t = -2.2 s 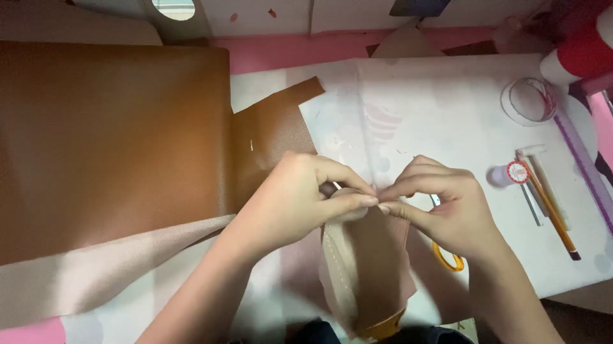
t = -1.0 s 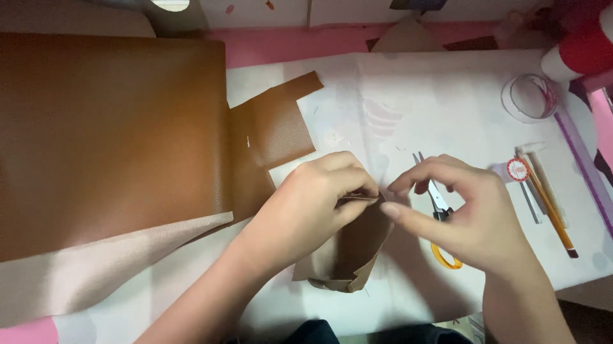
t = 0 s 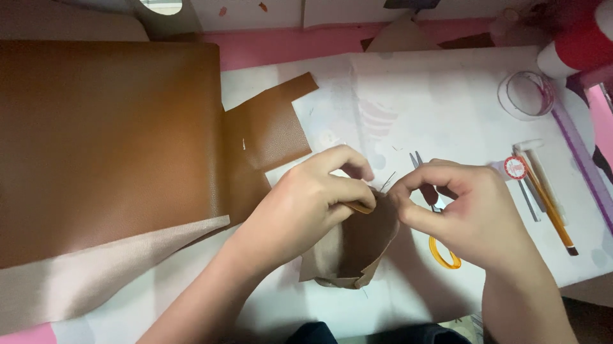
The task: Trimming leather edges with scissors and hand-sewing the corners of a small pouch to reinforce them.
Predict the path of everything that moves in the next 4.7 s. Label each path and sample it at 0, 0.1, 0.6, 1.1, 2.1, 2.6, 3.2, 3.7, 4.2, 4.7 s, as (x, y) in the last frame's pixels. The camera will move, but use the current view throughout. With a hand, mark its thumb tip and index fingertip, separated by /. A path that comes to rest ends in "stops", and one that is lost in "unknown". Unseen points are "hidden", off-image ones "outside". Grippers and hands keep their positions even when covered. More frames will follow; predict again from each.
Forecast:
small brown leather pouch: (354, 241) (354, 241) (354, 242) (348, 243) (343, 277) (342, 284) (340, 273) (337, 283) (338, 270) (395, 247)
sewing needle with thread: (388, 181) (389, 180) (380, 187) (382, 185) (384, 213) (385, 221) hidden hidden hidden (372, 186)
left hand: (350, 202)/(363, 214) (349, 201)/(362, 214) (354, 201)/(365, 213) (361, 202)/(364, 205) (365, 216)/(375, 220) (368, 219)/(377, 221) (355, 208)/(362, 218) (352, 217)/(369, 218) (350, 204)/(357, 215) (364, 204)/(373, 210)
right hand: (406, 206)/(396, 207) (405, 207)/(390, 206) (390, 184)/(384, 178) (389, 183)/(387, 185) (387, 209)/(383, 213) (388, 218)/(383, 218) (369, 200)/(369, 202) (391, 201)/(377, 215) (374, 198)/(367, 190) (400, 201)/(386, 205)

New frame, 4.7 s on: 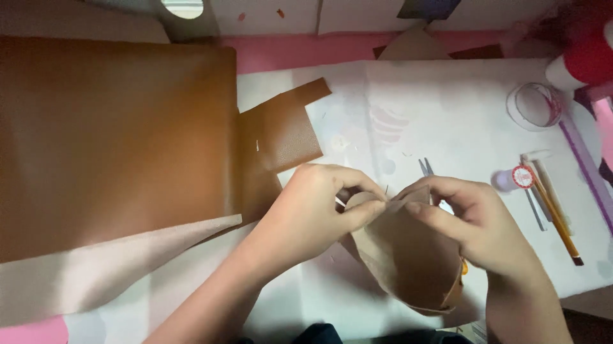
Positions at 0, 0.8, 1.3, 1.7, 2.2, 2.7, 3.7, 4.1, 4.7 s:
small brown leather pouch: (407, 250) (388, 273) (391, 277) (392, 276) (400, 276) (399, 283) (376, 154) (375, 180) (376, 186)
left hand: (379, 207)/(387, 213) (378, 213)/(388, 219) (387, 222)/(395, 225) (383, 218)/(391, 227) (371, 219)/(382, 228) (366, 228)/(386, 227) (376, 178)/(384, 171) (382, 198)/(402, 205) (358, 191)/(389, 188)
right hand: (412, 205)/(398, 210) (391, 205)/(390, 207) (395, 208)/(397, 219) (395, 211)/(393, 218) (409, 221)/(404, 232) (393, 229)/(392, 236) outside (403, 199)/(405, 186) (405, 208)/(410, 197)

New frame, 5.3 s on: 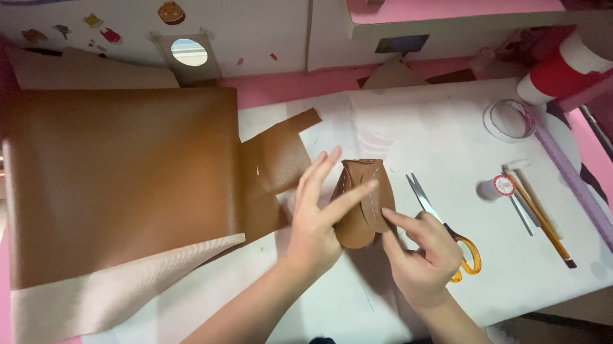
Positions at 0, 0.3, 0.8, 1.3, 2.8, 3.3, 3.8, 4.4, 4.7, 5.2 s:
small brown leather pouch: (364, 203) (372, 203) (373, 250) (380, 253) (371, 250) (370, 256) (368, 253) stops
left hand: (360, 204)/(372, 185) (347, 219)/(380, 198) (352, 205)/(315, 221) (349, 212)/(349, 221) (354, 210)/(356, 208) (353, 212)/(355, 213) (353, 209)/(355, 210) (353, 207)/(356, 206) stops
right hand: (394, 224)/(390, 214) (400, 215)/(401, 205) (478, 170)/(545, 188) (471, 163)/(436, 147) (385, 223)/(384, 227) (380, 224)/(374, 228) (376, 222)/(373, 228) stops

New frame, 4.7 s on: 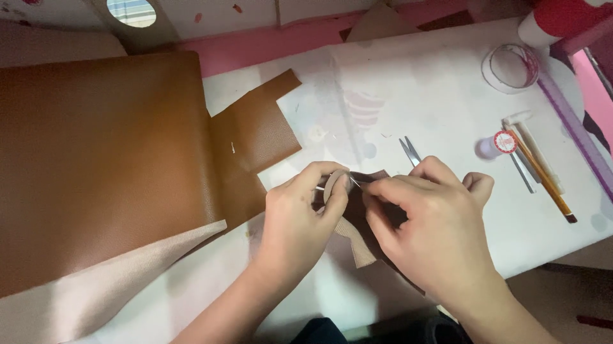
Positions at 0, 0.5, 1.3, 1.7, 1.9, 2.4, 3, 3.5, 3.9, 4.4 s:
small brown leather pouch: (358, 227) (358, 231) (377, 181) (377, 180) (377, 181) (380, 180) (363, 171) (366, 167) (368, 169) (355, 197)
left hand: (342, 183)/(344, 180) (344, 184)/(346, 181) (364, 228)/(376, 226) (361, 227)/(375, 224) (363, 229)/(376, 226) (359, 232)/(379, 224) (344, 238)/(369, 211) (353, 221)/(368, 199) (346, 216)/(368, 189) (350, 196)/(369, 196)
right hand: (368, 191)/(368, 208) (368, 195)/(366, 209) (387, 227)/(396, 221) (383, 230)/(396, 231) (384, 229)/(392, 224) (393, 221)/(394, 215) (375, 214)/(386, 214) (368, 206)/(387, 196) (379, 197)/(393, 191) (379, 185)/(373, 181)

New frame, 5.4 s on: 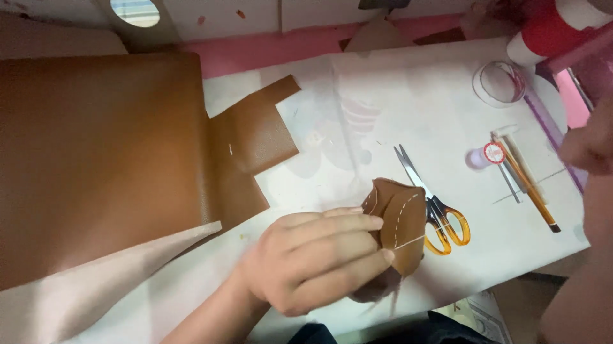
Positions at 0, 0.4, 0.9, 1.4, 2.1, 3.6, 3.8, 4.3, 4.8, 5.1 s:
small brown leather pouch: (395, 229) (394, 225) (393, 224) (388, 223) (387, 258) (453, 304) (432, 297) (388, 255) (374, 254) (374, 254)
sewing needle with thread: (402, 232) (421, 256) (408, 254) (404, 252) (400, 236) hidden hidden hidden hidden hidden
left hand: (358, 274)/(386, 256) (376, 259)/(379, 265) (373, 253)/(379, 266) (370, 252)/(384, 254) (377, 240)/(390, 237) (426, 282)/(424, 289) (406, 263)/(405, 272) (336, 220)/(334, 216) (325, 206)/(322, 206) (325, 206)/(323, 206)
right hand: (575, 160)/(582, 149) (450, 220)/(427, 235) (447, 211)/(417, 231) (451, 214)/(415, 231) (445, 199)/(416, 223) (440, 250)/(426, 268) (414, 242)/(413, 259) (342, 220)/(345, 210) (336, 191)/(334, 203) (339, 191)/(334, 204)

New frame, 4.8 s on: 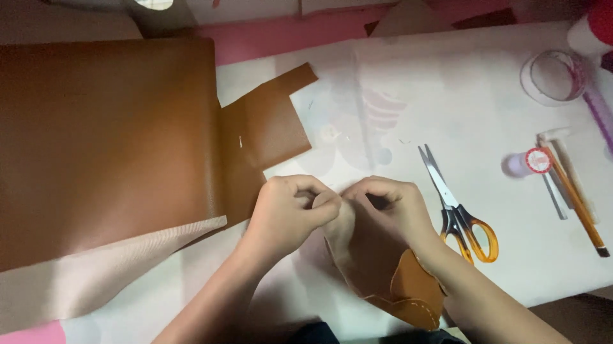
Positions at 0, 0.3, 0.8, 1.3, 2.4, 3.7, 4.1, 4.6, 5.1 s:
small brown leather pouch: (383, 263) (383, 263) (384, 267) (380, 270) (369, 271) (363, 263) (375, 251) (363, 266) (369, 255)
left hand: (335, 206)/(332, 206) (334, 207)/(333, 206) (338, 204)/(336, 206) (338, 207)/(338, 207) (342, 210)/(339, 209) (328, 201)/(320, 206) (335, 210)/(328, 218) (328, 214)/(322, 224) (319, 216)/(312, 222)
right hand: (349, 191)/(345, 204) (351, 192)/(344, 206) (348, 196)/(344, 207) (353, 189)/(347, 207) (352, 207)/(342, 203) (368, 206)/(363, 203) (379, 212)/(373, 208) (348, 210)/(348, 211) (513, 158)/(521, 153)

